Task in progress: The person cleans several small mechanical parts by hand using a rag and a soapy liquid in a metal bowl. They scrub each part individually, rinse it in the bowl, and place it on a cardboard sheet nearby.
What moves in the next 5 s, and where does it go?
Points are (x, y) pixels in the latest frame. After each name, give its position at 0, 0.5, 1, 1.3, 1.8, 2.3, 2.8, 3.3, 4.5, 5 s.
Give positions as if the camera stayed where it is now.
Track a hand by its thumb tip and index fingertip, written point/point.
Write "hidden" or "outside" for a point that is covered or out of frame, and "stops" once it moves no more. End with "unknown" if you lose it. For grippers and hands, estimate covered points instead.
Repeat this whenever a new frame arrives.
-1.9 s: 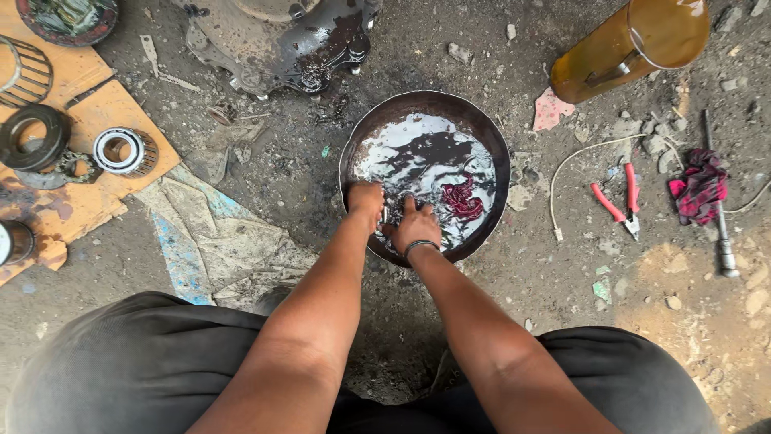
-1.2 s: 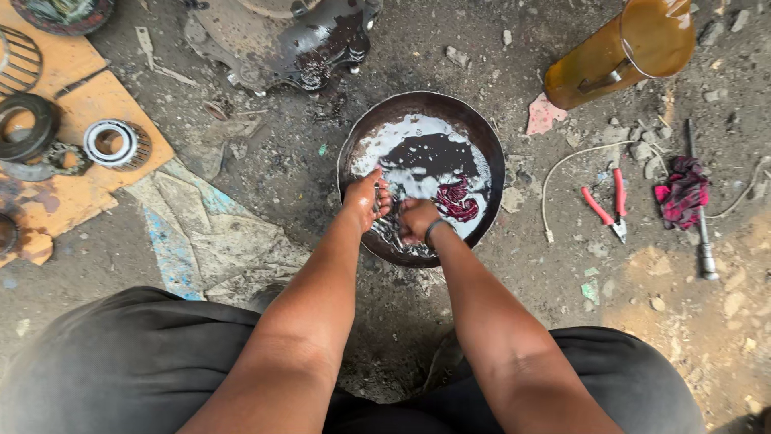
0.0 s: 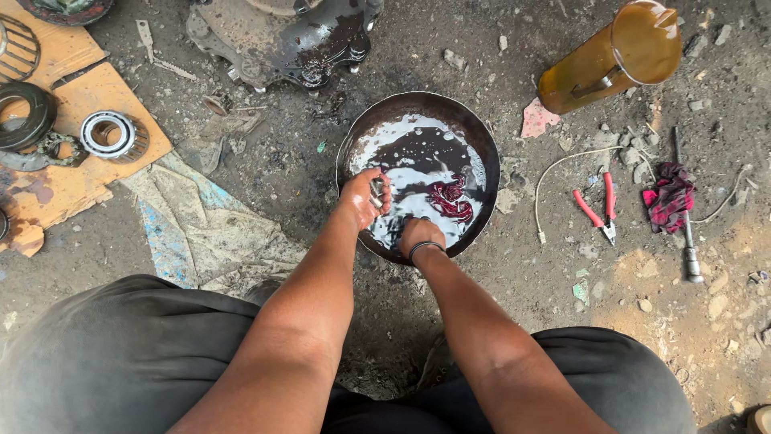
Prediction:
dark red stringy rag: (451, 200) (451, 200) (450, 181) (408, 138) stops
handful of steel bearing rollers: (377, 190) (380, 193) (382, 195) (379, 197) (375, 188) (380, 189) hidden hidden hidden (394, 184)
left hand: (379, 169)/(384, 181) (383, 170)/(387, 180) (385, 171)/(389, 182) (378, 172)/(387, 185) (369, 166)/(383, 173) (370, 163)/(382, 173) (452, 174)/(457, 170) (446, 154)/(449, 150) (431, 160)/(443, 164) (385, 157)/(401, 171)
right hand: (405, 236)/(410, 229) (384, 192)/(394, 201) (441, 187)/(449, 184) (449, 164)/(449, 161) (395, 175)/(390, 181) (417, 177)/(411, 187) (447, 148)/(439, 145) (447, 143)/(435, 142) (455, 128)/(456, 127) (468, 175)/(461, 174)

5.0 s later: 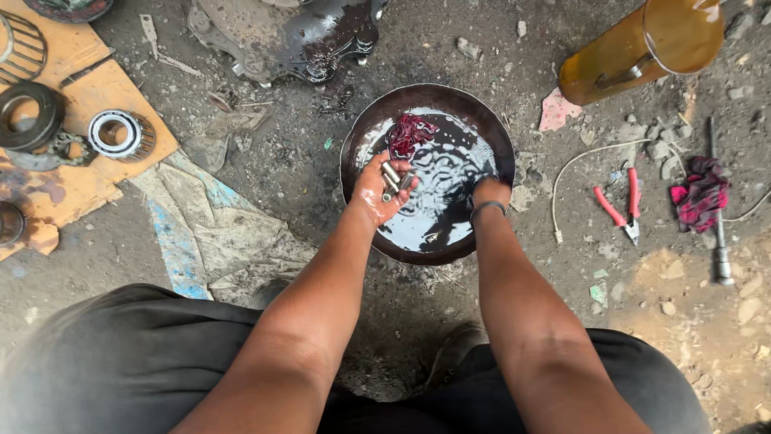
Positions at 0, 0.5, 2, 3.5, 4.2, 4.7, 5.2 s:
handful of steel bearing rollers: (394, 181) (386, 185) hidden (419, 161) (390, 174) (383, 183) (390, 179)
left hand: (384, 152)/(401, 167) (386, 158)/(394, 172) (439, 159)/(440, 162) (408, 127)/(423, 125) (381, 149)/(395, 156) (384, 162)/(387, 170) (380, 158)/(388, 158)
right hand: (472, 171)/(464, 169) (449, 161)/(447, 156) (442, 142)/(432, 141) (432, 147)/(426, 139) (472, 176)/(466, 185) (457, 154)/(455, 157) (398, 152)/(394, 163)

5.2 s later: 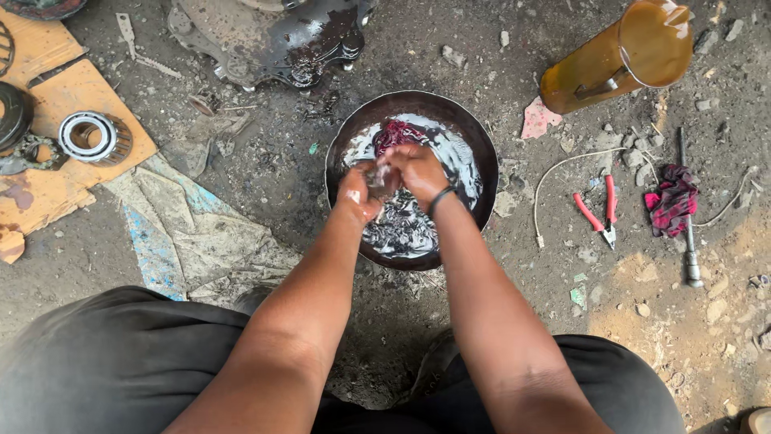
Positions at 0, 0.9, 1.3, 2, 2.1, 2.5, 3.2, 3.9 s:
handful of steel bearing rollers: (381, 181) hidden hidden (457, 156) (451, 157) (425, 147) (375, 171) (364, 181)
left hand: (370, 160)/(378, 160) (449, 153)/(448, 131) (452, 152)/(453, 137) (441, 120)/(462, 127) (435, 117)/(460, 127) (408, 109)/(429, 122) (371, 145)/(382, 151) (360, 156)/(370, 165)
right hand: (388, 153)/(385, 165) (451, 142)/(433, 140) (463, 130)/(443, 120) (473, 131)/(453, 127) (472, 135)/(451, 127) (440, 127)/(417, 128) (468, 177)/(461, 180) (463, 171)/(463, 175)

